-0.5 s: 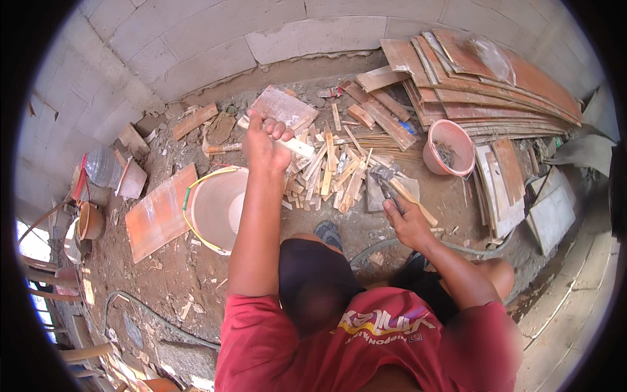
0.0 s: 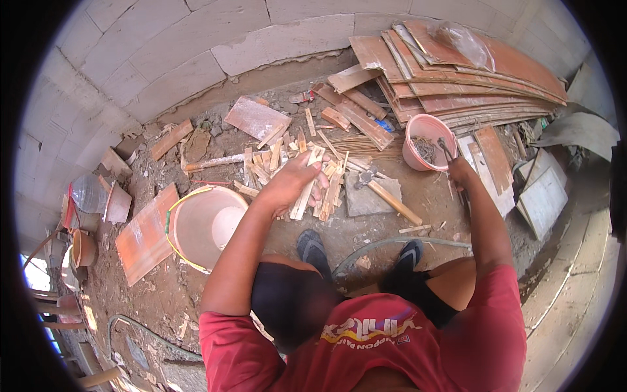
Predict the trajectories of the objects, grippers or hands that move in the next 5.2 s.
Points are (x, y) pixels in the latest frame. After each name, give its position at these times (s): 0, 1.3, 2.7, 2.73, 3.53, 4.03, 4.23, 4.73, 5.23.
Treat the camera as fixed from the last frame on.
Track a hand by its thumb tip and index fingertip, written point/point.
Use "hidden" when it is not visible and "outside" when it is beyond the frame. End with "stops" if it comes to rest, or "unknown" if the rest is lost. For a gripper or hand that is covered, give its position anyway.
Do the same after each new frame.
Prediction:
metal pincers with dark handles: (448, 155) (406, 205) (390, 188) (390, 188) (385, 183) (380, 173) (383, 179) (383, 183) (385, 197)
pale wood strip: (307, 183) (330, 177) (341, 178) (341, 178) (341, 175) (338, 175) (334, 202) (339, 193) (327, 170)
left hand: (320, 165)/(325, 161) (344, 182)/(348, 167) (352, 179)/(353, 163) (352, 179)/(353, 163) (352, 177)/(353, 163) (348, 170)/(346, 184) (346, 174)/(351, 195) (353, 178)/(345, 196) (339, 173)/(331, 172)
right hand: (451, 169)/(449, 173) (399, 216)/(387, 216) (401, 200)/(397, 168) (401, 200)/(398, 168) (393, 196)/(397, 174) (374, 179)/(393, 185) (375, 185)/(395, 187) (388, 188)/(387, 175) (388, 213)/(383, 207)

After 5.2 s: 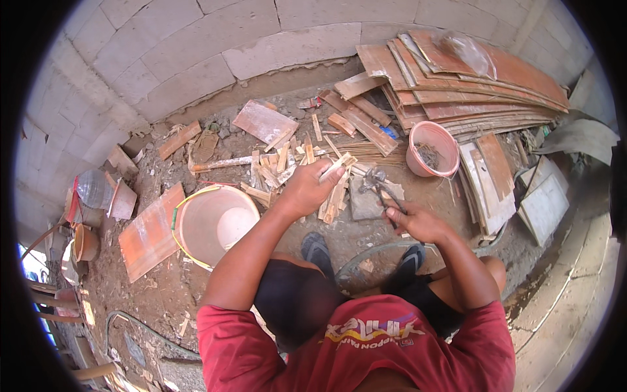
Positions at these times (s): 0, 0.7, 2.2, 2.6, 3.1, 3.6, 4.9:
metal pincers with dark handles: (385, 198) (375, 200) (380, 256) (380, 264) (377, 251) (362, 220) (369, 216)
short yellowish wood strip: hidden hidden (250, 242) (252, 247) (235, 207) (307, 198) (339, 208)
left hand: (342, 172)/(334, 173) (349, 180)/(338, 177) (240, 240)/(239, 239) (244, 240)/(244, 240) (234, 216)/(232, 212) (294, 218)/(292, 192) (339, 221)/(333, 230)
right hand: (388, 213)/(384, 208) (382, 219)/(387, 226) (373, 257)/(378, 260) (383, 269)/(387, 271) (378, 258)/(377, 260) (372, 240)/(362, 215) (387, 228)/(388, 216)

